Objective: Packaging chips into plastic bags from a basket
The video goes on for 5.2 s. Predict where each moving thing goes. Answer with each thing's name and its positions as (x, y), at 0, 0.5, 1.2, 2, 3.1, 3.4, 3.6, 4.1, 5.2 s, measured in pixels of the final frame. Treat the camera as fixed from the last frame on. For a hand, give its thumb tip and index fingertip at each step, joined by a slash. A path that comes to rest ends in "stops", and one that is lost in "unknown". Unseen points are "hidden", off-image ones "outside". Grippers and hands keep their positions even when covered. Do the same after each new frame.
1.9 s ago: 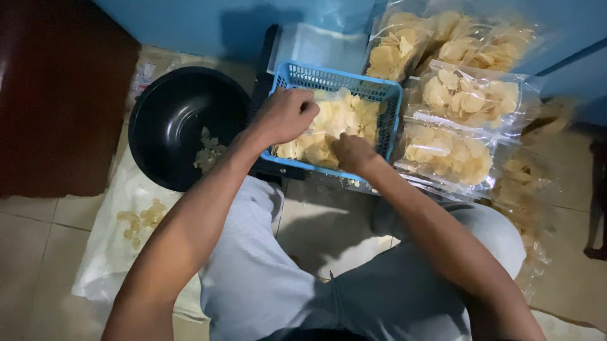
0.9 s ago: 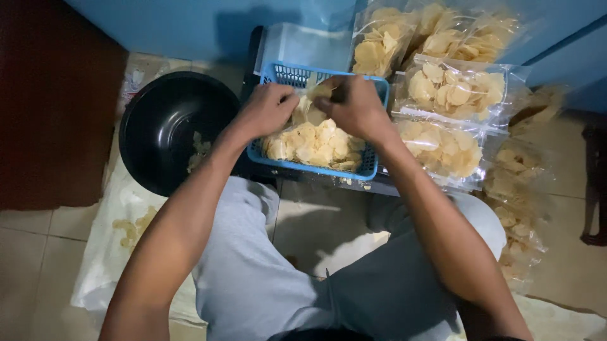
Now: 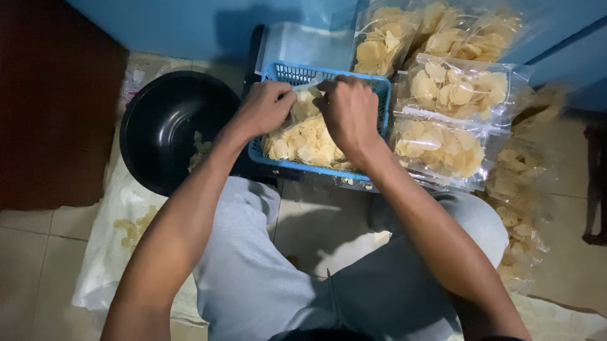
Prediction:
clear plastic bag of chips: (307, 104) (304, 101) (332, 99) (323, 73) (324, 81) (321, 78) (327, 90) (329, 83) (322, 94)
left hand: (291, 93)/(286, 111) (282, 72)/(270, 93) (350, 130)/(315, 44) (284, 45)/(251, 42) (276, 50)/(285, 77) (277, 54)/(292, 68) (286, 52)/(295, 75) (281, 54)/(299, 70) (278, 49)/(288, 70)
right hand: (318, 105)/(321, 99) (335, 96)/(322, 75) (324, 64)/(329, 72) (362, 82)/(349, 83) (343, 123)/(340, 96) (349, 107)/(363, 78) (351, 142)/(340, 72) (351, 119)/(343, 84) (341, 138)/(325, 124)

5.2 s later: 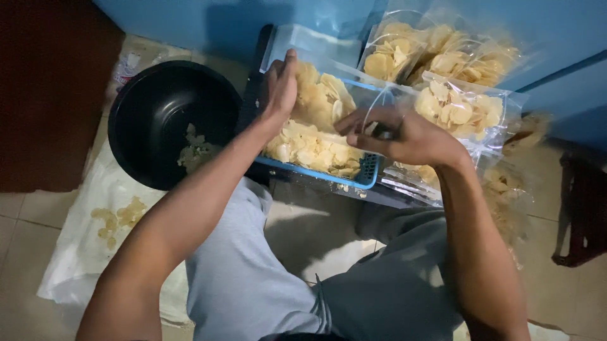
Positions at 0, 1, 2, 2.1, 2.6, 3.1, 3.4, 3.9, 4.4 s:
clear plastic bag of chips: (332, 100) (329, 97) (339, 98) (339, 98) (346, 85) (338, 98) (310, 96) (322, 99) (335, 107)
left hand: (290, 51)/(296, 72) (284, 51)/(291, 70) (293, 52)/(299, 78) (293, 55)/(303, 68) (308, 54)/(298, 61) (355, 122)/(332, 46) (314, 112)/(298, 45) (329, 131)/(318, 59) (334, 139)/(329, 72)
right hand: (351, 146)/(335, 130) (346, 147)/(329, 105) (363, 133)/(357, 99) (362, 133)/(358, 97) (389, 75)/(385, 75) (345, 85)/(339, 80) (353, 103)/(356, 119) (359, 139)/(357, 137) (380, 71)/(384, 70)

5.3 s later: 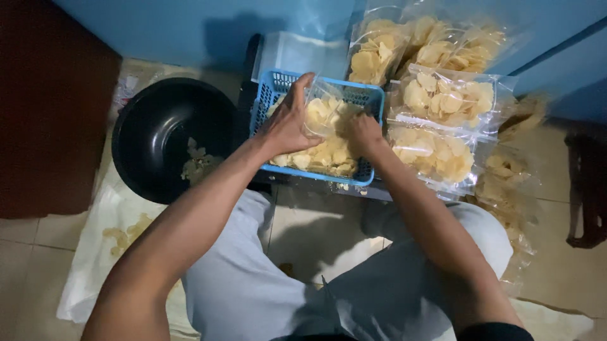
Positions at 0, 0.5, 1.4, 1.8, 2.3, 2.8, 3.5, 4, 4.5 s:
clear plastic bag of chips: (322, 110) (317, 110) (323, 107) (321, 110) (322, 112) (318, 113) (321, 117) (323, 115) (305, 93)
left hand: (323, 138)/(316, 70) (318, 141)/(311, 74) (323, 139)/(312, 79) (321, 139)/(317, 76) (323, 140)/(313, 82) (322, 141)/(315, 82) (324, 139)/(322, 86) (324, 142)/(321, 81) (318, 113)/(292, 47)
right hand: (343, 135)/(356, 134) (355, 110)/(356, 118) (339, 84)/(334, 76) (339, 91)/(336, 87) (342, 83)/(335, 78) (346, 91)/(328, 88) (321, 91)/(327, 103) (333, 115)/(340, 107) (346, 93)/(358, 102)

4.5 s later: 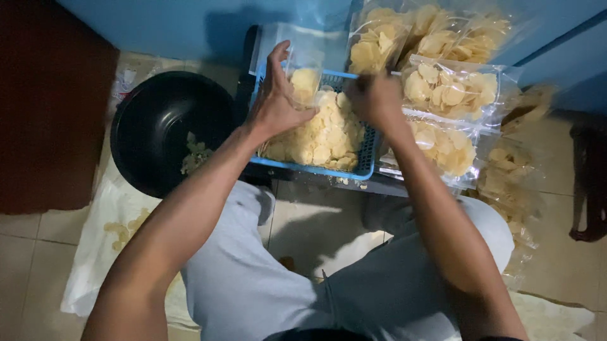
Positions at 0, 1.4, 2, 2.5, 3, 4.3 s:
clear plastic bag of chips: (303, 85) (325, 112) (321, 103) (335, 110) (334, 102) (282, 91)
left hand: (317, 106)/(290, 38) (337, 135)/(333, 71) (335, 132)/(312, 52) (329, 116)/(311, 64) (335, 130)/(303, 84) (283, 104)/(250, 58)
right hand: (346, 86)/(358, 94) (333, 108)/(333, 91) (332, 115)/(338, 120) (362, 99)/(355, 101) (376, 89)/(361, 92) (296, 62)/(298, 83)

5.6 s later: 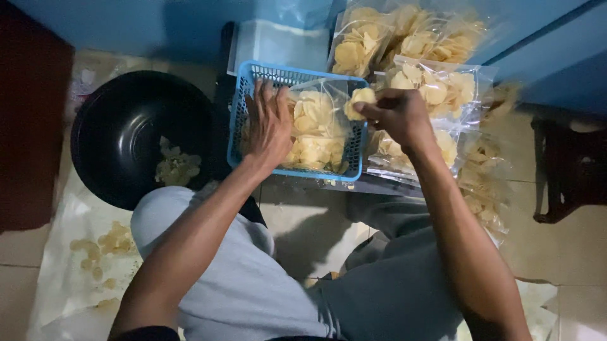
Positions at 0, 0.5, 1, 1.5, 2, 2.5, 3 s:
small bunch of yellow chips: (359, 103) (359, 107) (357, 102) (341, 104) (326, 114) hidden hidden
left hand: (286, 135)/(286, 89) (290, 137)/(290, 92) (293, 135)/(288, 92) (291, 127)/(287, 96) (293, 122)/(296, 101) (293, 120)/(294, 101) (299, 126)/(298, 101)
right hand: (357, 106)/(370, 111) (364, 111)/(367, 106) (359, 104)/(369, 101) (336, 106)/(343, 116) (328, 121)/(343, 130) (330, 114)/(318, 105) (337, 125)/(316, 109)

